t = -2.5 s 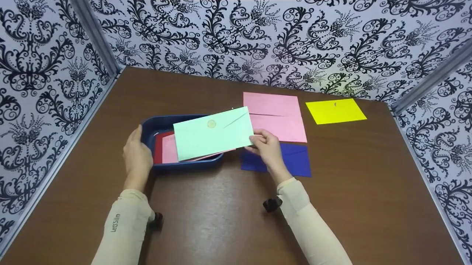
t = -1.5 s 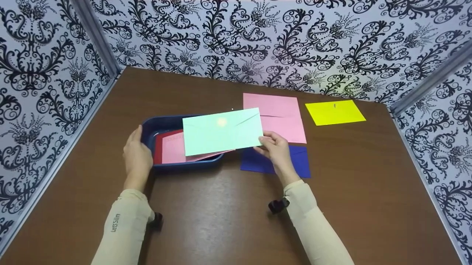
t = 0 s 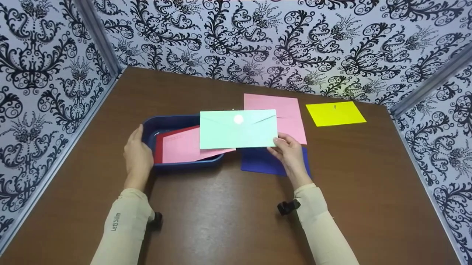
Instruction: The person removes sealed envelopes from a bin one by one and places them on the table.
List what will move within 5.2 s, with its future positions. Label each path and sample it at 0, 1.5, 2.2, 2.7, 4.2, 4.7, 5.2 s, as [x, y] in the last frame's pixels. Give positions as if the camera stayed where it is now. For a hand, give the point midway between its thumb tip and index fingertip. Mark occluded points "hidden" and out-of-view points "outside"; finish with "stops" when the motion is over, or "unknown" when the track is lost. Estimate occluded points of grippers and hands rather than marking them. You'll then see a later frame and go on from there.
mint green envelope: [238, 130] [256, 127] [279, 124] [304, 125] [334, 144] [338, 146] [340, 144]
right hand: [274, 139] [292, 139] [313, 139] [338, 144] [369, 162] [377, 162] [382, 163]

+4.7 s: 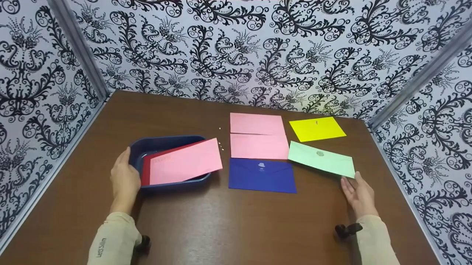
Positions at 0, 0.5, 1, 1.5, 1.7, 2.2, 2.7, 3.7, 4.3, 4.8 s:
right hand: [358, 174] [363, 174] [361, 172] [353, 168] [350, 166] [326, 161] [299, 155] [272, 155] [258, 158] [246, 160]

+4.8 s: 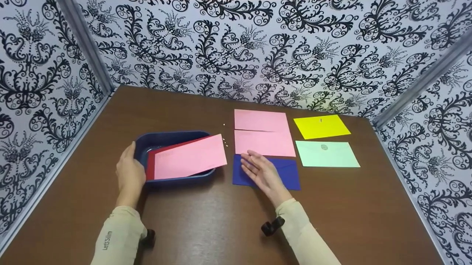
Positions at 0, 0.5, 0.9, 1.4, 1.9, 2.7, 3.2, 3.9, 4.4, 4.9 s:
pink envelope: [190, 158] [190, 158] [190, 158] [190, 158] [190, 158] [190, 158] [195, 153] [205, 152] [214, 152] [219, 151]
right hand: [251, 156] [243, 156] [237, 157] [231, 158] [226, 159] [224, 163] [228, 163] [238, 163] [248, 164] [255, 164]

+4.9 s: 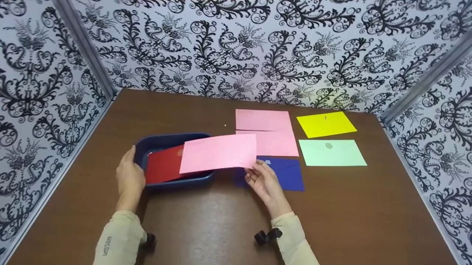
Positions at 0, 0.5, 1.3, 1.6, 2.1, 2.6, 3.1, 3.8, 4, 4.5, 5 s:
pink envelope: [219, 152] [237, 147] [271, 148] [285, 146] [313, 151] [325, 169] [330, 176] [338, 180] [341, 181] [346, 184] [348, 186]
right hand: [256, 166] [274, 163] [308, 161] [323, 161] [351, 170] [365, 184] [369, 193] [379, 199] [382, 200] [387, 205] [391, 205]

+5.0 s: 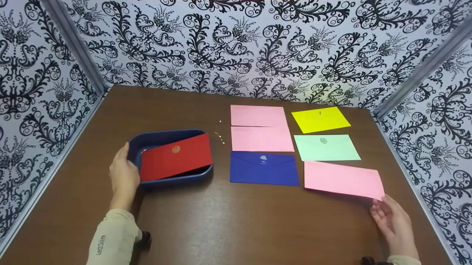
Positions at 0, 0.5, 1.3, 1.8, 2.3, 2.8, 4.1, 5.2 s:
right hand: [385, 198] [387, 199] [385, 195] [389, 196] [376, 182] [330, 161] [240, 154] [211, 158]

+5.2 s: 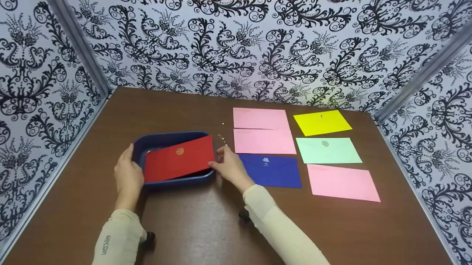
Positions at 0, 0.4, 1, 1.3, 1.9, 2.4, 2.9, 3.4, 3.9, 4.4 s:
red envelope: [180, 160] [181, 159] [182, 157] [180, 158] [181, 159] [181, 158] [185, 155] [188, 146] [199, 118] [207, 120]
right hand: [214, 159] [216, 163] [218, 160] [221, 153] [214, 158] [215, 159] [218, 153] [227, 142] [240, 128] [239, 128]

